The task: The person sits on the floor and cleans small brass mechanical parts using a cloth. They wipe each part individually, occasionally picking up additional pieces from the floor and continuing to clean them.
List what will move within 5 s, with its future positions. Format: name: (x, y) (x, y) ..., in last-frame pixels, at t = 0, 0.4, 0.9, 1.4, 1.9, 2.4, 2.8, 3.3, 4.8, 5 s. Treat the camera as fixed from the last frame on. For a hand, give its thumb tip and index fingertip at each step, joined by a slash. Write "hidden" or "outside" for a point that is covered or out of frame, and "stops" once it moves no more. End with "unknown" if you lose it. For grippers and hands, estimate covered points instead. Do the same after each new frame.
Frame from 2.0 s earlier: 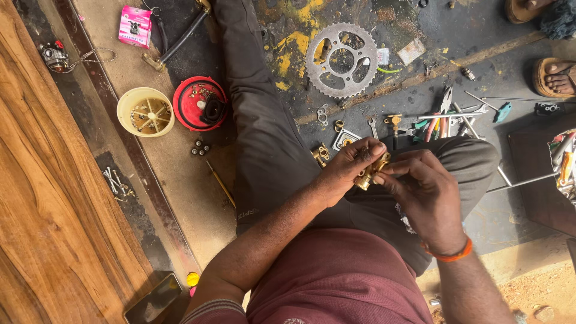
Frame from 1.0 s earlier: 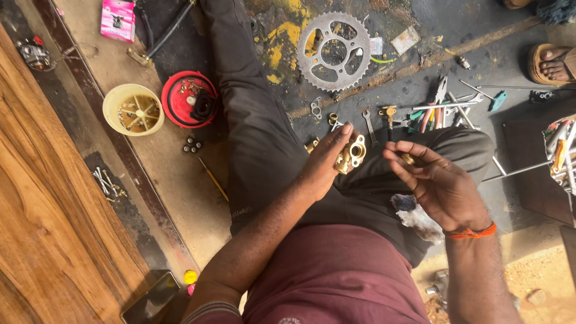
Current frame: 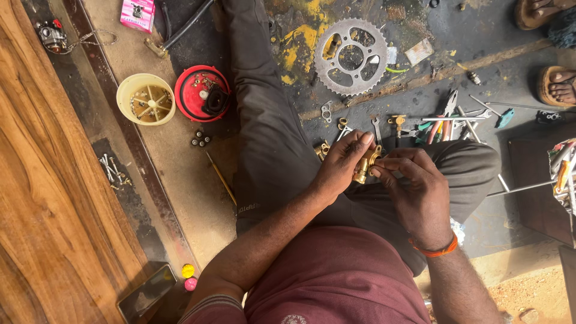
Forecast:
brass flanged valve body: (365, 166) (370, 168) (352, 144) (346, 148) (362, 162) (359, 165) (357, 161) (362, 157) (356, 155) (343, 156)
silver oval gasket: hidden hidden (357, 161) (371, 157) (372, 153) (370, 160) (372, 154) (379, 150) hidden hidden
left hand: (364, 138)/(373, 153) (376, 145)/(368, 157) (338, 116)/(364, 135) (333, 120)/(358, 137) (355, 135)/(366, 142) (367, 147)/(370, 137) (371, 153)/(371, 140) (381, 160)/(380, 136) (367, 164)/(362, 156) (357, 163)/(353, 153)
right hand: (375, 173)/(380, 164) (382, 175)/(388, 161) (370, 171)/(379, 160) (380, 169)/(379, 165) (380, 163)/(382, 159) (376, 165)/(382, 152) (374, 166)/(381, 152) (374, 171)/(378, 152) (362, 175)/(372, 154) (358, 175)/(370, 153)

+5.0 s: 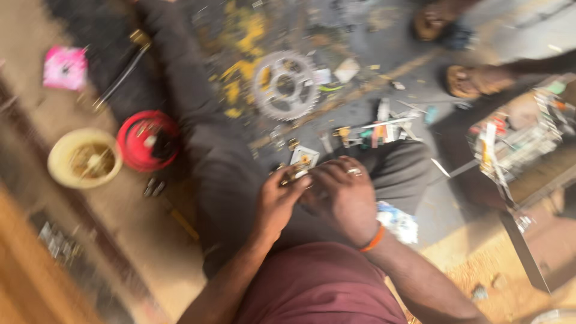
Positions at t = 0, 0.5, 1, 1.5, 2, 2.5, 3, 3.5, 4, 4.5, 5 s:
brass flanged valve body: (292, 176) (298, 194) (282, 190) (278, 188) (284, 189) (300, 180) (296, 179) (301, 196) (293, 197) (295, 208) (293, 199)
silver oval gasket: hidden hidden hidden hidden hidden hidden hidden hidden (308, 192) (307, 212) (307, 197)
left hand: (306, 181)/(301, 171) (306, 185)/(312, 162) (290, 180)/(286, 164) (283, 177)/(279, 162) (288, 177)/(287, 159) (298, 168)/(295, 138) (302, 171)/(287, 135) (315, 193)/(312, 162) (305, 187)/(302, 159) (310, 200)/(311, 190) (303, 185)/(311, 170)
right hand: (306, 195)/(312, 172) (311, 201)/(317, 179) (497, 89)/(530, 49) (502, 96)/(507, 64) (504, 113)/(516, 78) (332, 224)/(317, 160) (313, 227)/(310, 174) (328, 233)/(315, 200) (336, 229)/(315, 202) (343, 221)/(310, 206) (346, 223)/(331, 202)

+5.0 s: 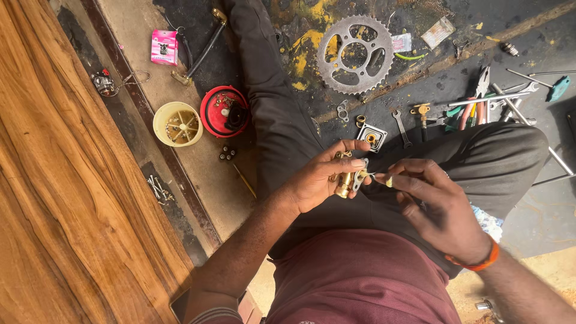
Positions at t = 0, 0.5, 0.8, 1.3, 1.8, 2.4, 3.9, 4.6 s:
brass flanged valve body: (347, 176) (351, 179) (343, 172) (347, 178) (328, 164) (338, 166) (340, 175) (336, 173)
silver oval gasket: (361, 176) (368, 176) (357, 172) (348, 165) (340, 159) (350, 160) (351, 177) (351, 169)
left hand: (356, 163)/(367, 149) (367, 171)/(370, 150) (353, 159)/(368, 138) (367, 173)/(370, 144) (334, 143)/(357, 135) (343, 147)/(355, 133) (352, 161)/(357, 152) (349, 155)/(357, 150)
right hand: (403, 204)/(384, 180) (391, 213)/(369, 178) (406, 206)/(380, 178) (388, 215)/(361, 178) (429, 201)/(382, 166) (366, 204)/(356, 162) (381, 195)/(353, 173) (379, 199)/(352, 173)

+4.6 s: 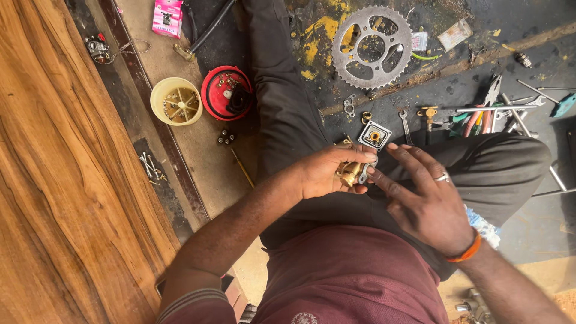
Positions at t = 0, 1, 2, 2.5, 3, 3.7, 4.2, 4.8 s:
brass flanged valve body: (351, 173) (383, 152) (237, 136) (245, 130) (250, 135) stops
silver oval gasket: (366, 171) hidden (237, 134) (243, 134) stops
white and blue cloth rag: (481, 228) (481, 228) hidden hidden hidden (484, 213) (424, 184) (443, 149)
left hand: (368, 157)/(375, 153) (386, 163)/(355, 122) (215, 169)/(232, 172) (217, 181)/(228, 178) (216, 179)/(225, 175) (372, 128)/(377, 115) (427, 146)/(439, 155) (439, 146)/(433, 138)
right hand: (394, 205)/(373, 175) (379, 177)/(385, 141) (221, 146)/(205, 129) (238, 133)/(227, 126) (237, 143)/(235, 121) (478, 213)/(479, 198) (444, 196)/(433, 176) (429, 180)/(445, 143)

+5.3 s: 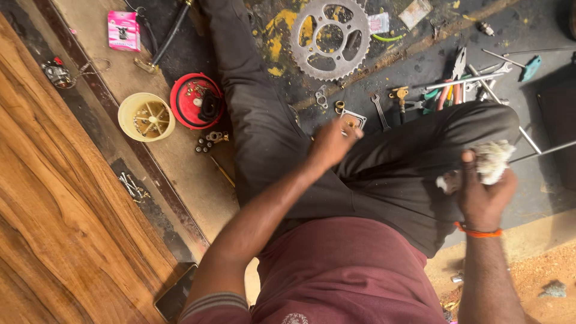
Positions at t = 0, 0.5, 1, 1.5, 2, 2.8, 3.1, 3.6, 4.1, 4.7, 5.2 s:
small brass bushing: (339, 105) hidden hidden hidden hidden (346, 164) (349, 172) (351, 172) (354, 171) stops
white and blue cloth rag: (482, 164) (441, 185) (409, 162) (392, 179) (395, 181) (409, 179) (386, 188) (386, 175) (387, 191) (381, 182) (388, 188)
left hand: (360, 140)/(360, 135) (338, 106)/(339, 96) (367, 143)/(373, 149) (376, 183)/(380, 189) (370, 164)/(375, 167) (370, 162)/(372, 162) (373, 169)/(376, 176) (373, 169)/(377, 172) (375, 177)/(370, 173) (370, 162)/(372, 171) (379, 172)/(380, 172)
right hand: (466, 157)/(467, 160) (424, 195)/(438, 177) (403, 163)/(411, 140) (390, 166)/(395, 165) (397, 170)/(390, 159) (416, 163)/(401, 152) (383, 185)/(378, 167) (389, 172)/(390, 160) (384, 175)/(381, 166) (373, 173)/(380, 167) (389, 164)/(390, 179)

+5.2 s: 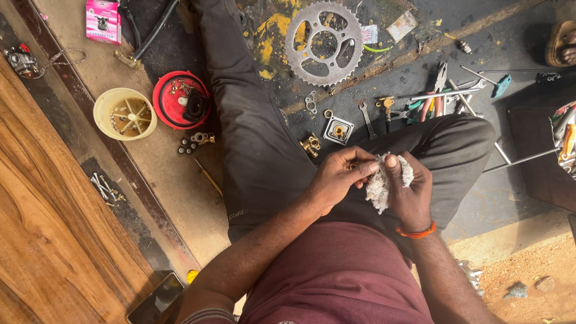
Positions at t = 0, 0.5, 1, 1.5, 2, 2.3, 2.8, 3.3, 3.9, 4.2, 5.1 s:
small brass bushing: (354, 166) (356, 164) (359, 159) (384, 160) (369, 157) (368, 155) (366, 152) (363, 154) (360, 157) (368, 175) hidden
white and blue cloth rag: (385, 181) (417, 188) (380, 183) (396, 188) (410, 166) (374, 167) (382, 195) (382, 169) (418, 157) (394, 139) (378, 183)
left hand: (376, 165)/(377, 165) (359, 153)/(359, 155) (354, 144)/(366, 142) (359, 154)/(359, 145) (361, 164)/(366, 160) (363, 174)/(370, 171) (357, 155)/(361, 155) (365, 163)/(365, 176) (355, 148)/(357, 156) (362, 163)/(376, 150) (375, 165)/(366, 168)
right hand: (386, 157)/(386, 172) (437, 147)/(415, 155) (361, 177)/(375, 157) (398, 162)/(384, 149) (437, 139)/(408, 127) (366, 189)/(369, 149) (377, 209)/(375, 186) (376, 172)/(381, 157) (444, 140)/(424, 130) (412, 147)/(404, 121) (386, 205)/(371, 175)

